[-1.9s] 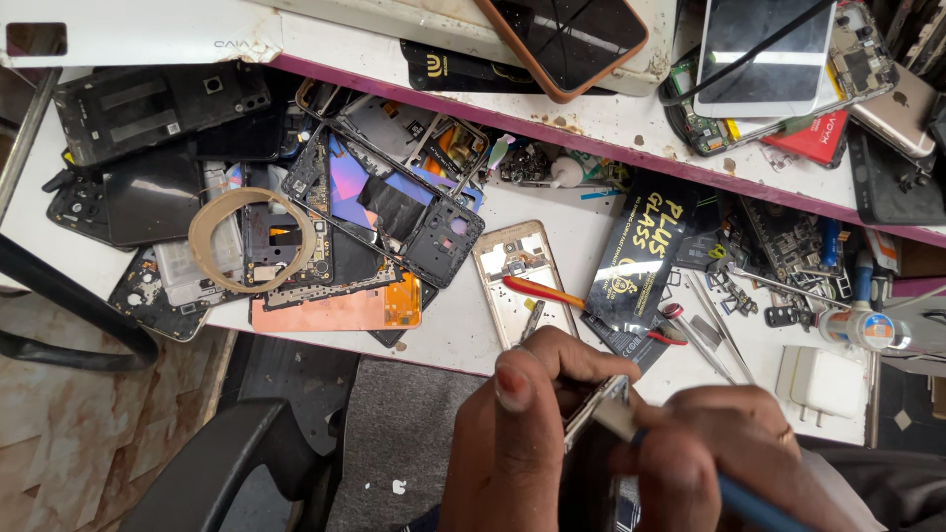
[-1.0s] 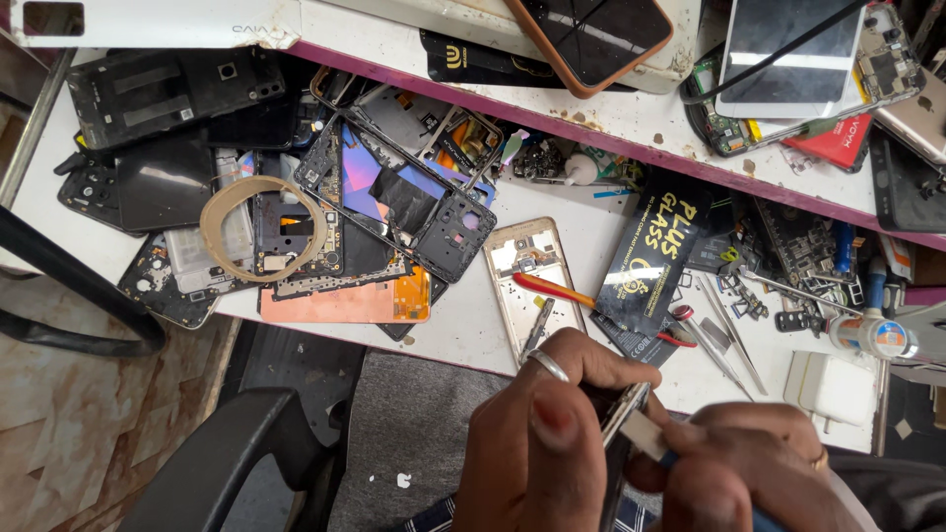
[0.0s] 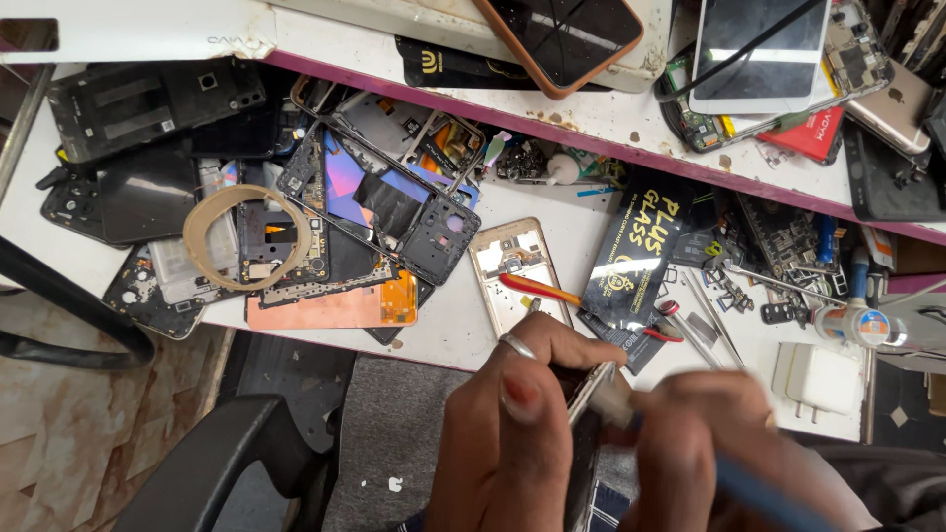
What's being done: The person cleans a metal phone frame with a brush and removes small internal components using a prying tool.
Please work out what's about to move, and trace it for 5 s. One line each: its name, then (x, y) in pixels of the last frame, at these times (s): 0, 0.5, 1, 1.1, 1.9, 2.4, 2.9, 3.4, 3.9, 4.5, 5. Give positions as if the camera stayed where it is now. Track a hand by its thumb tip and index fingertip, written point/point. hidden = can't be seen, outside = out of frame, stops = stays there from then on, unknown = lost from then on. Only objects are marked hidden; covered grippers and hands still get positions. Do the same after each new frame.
silver and black phone frame: (585, 446) (592, 452) (586, 451) (583, 448) (585, 439) (585, 442) (575, 453) (585, 461) (585, 456) (631, 498) (577, 432)
blue-handled flat prying tool: (739, 482) (737, 506) (725, 501) (741, 471) (749, 454) (744, 461) (735, 477) (754, 468) (774, 443) (800, 463) (625, 509)
left hand: (512, 382)/(604, 374) (517, 384)/(611, 378) (532, 367)/(616, 365) (528, 368)/(620, 363) (525, 368)/(600, 362) (529, 370)/(612, 357) (494, 351)/(606, 368) (505, 362)/(615, 387) (507, 350)/(619, 380) (492, 322)/(664, 428) (452, 278)/(607, 354)
right hand: (670, 485)/(655, 459) (670, 443)/(654, 425) (654, 422)/(644, 422) (664, 419)/(646, 417) (662, 389)/(634, 387) (654, 364)/(637, 364) (665, 404)/(636, 391) (685, 374)/(649, 419) (699, 385)/(667, 414) (804, 460)/(790, 462) (730, 486)/(733, 481)

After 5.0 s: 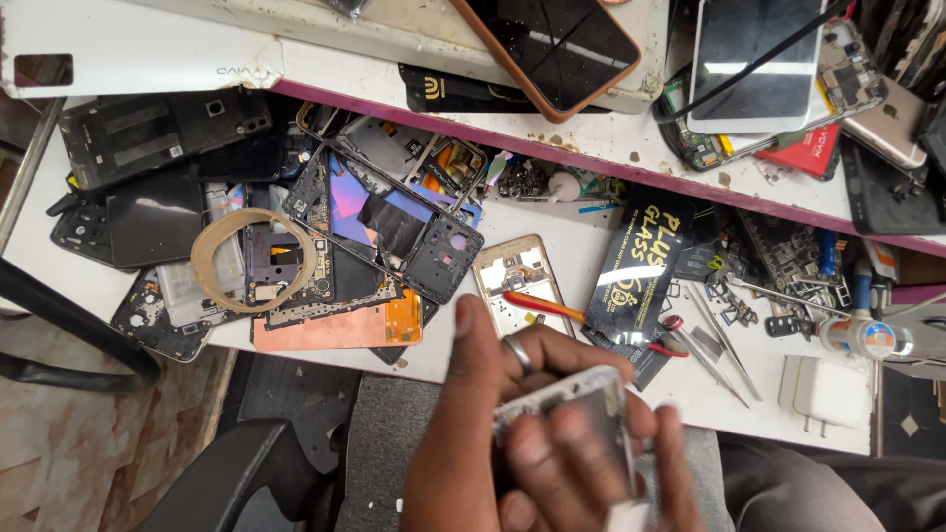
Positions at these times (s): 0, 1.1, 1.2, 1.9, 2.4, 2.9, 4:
silver and black phone frame: (576, 440) (595, 472) (600, 474) (593, 443) (573, 446) (562, 444) (561, 404)
blue-handled flat prying tool: (628, 519) hidden hidden (566, 494) (602, 461) (587, 441) (545, 470)
left hand: (456, 295)/(604, 365) (473, 312)/(640, 406) (479, 317)/(650, 413) (467, 319)/(658, 386) (461, 296)/(659, 360) (471, 307)/(625, 367) (485, 300)/(612, 357)
right hand: (730, 493)/(733, 489) (677, 503)/(665, 464) (669, 503)/(654, 463) (633, 496)/(633, 469) (643, 469)/(635, 456) (607, 448)/(619, 418) (616, 483)/(611, 473)

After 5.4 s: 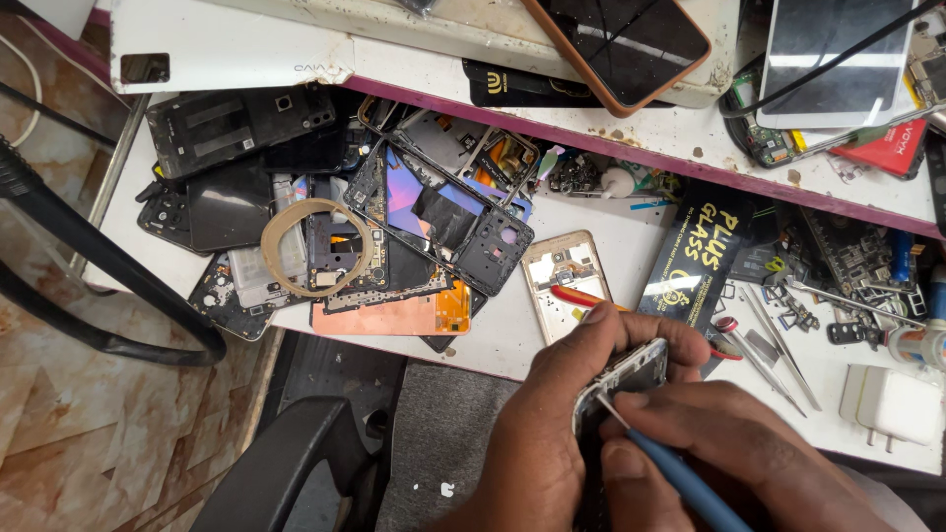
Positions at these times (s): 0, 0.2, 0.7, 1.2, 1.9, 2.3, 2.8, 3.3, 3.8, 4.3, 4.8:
silver and black phone frame: (613, 406) (617, 398) (610, 393) (616, 394) (610, 394) (608, 396) (611, 446) (609, 418) (616, 453) (628, 433) (614, 395)
blue-handled flat prying tool: (680, 476) (661, 498) (657, 504) (681, 490) (674, 503) (683, 483) (727, 482) (674, 490) (713, 491) (743, 486) (714, 476)
left hand: (577, 313)/(672, 344) (595, 328)/(672, 346) (572, 324)/(653, 351) (583, 338)/(643, 343) (581, 337)/(653, 363) (621, 383)/(650, 364) (579, 306)/(690, 359) (606, 365)/(661, 374) (581, 357)/(667, 397) (661, 324)/(695, 301) (611, 373)/(653, 360)
right hand: (632, 445)/(646, 401) (616, 490)/(621, 453) (614, 506)/(615, 439) (635, 487)/(630, 444) (606, 447)/(627, 444) (613, 427)/(624, 403) (674, 480)/(691, 433) (618, 468)/(621, 401) (663, 491)/(678, 427) (651, 436)/(663, 406) (641, 448)/(648, 424)

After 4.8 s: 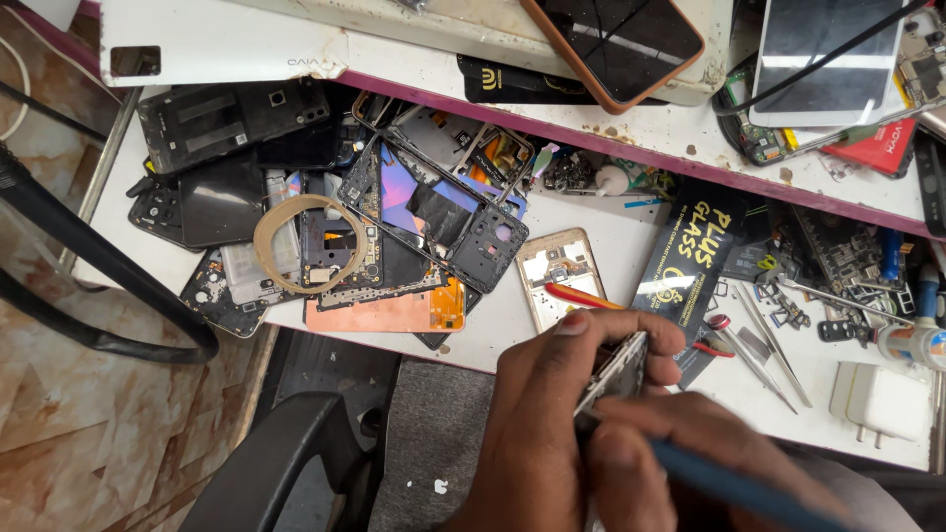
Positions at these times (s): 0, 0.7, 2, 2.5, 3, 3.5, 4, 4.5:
silver and black phone frame: (609, 396) (602, 387) (656, 463) (636, 465) (629, 461) (628, 450) (619, 455) (616, 453)
blue-handled flat prying tool: (709, 476) (690, 491) (938, 437) (703, 490) (666, 479) (641, 483) (672, 457) (662, 462)
left hand: (605, 374)/(647, 360) (579, 293)/(677, 316) (591, 340)/(726, 408) (590, 331)/(734, 407) (565, 328)/(711, 393) (556, 317)/(714, 377) (563, 318)/(704, 358) (553, 338)/(691, 380)
right hand: (636, 449)/(643, 425) (632, 442)/(635, 422) (909, 448)/(866, 425) (746, 463)/(734, 449) (704, 473)/(697, 457) (688, 476)/(684, 459) (691, 470)/(690, 454) (669, 472)/(674, 452)

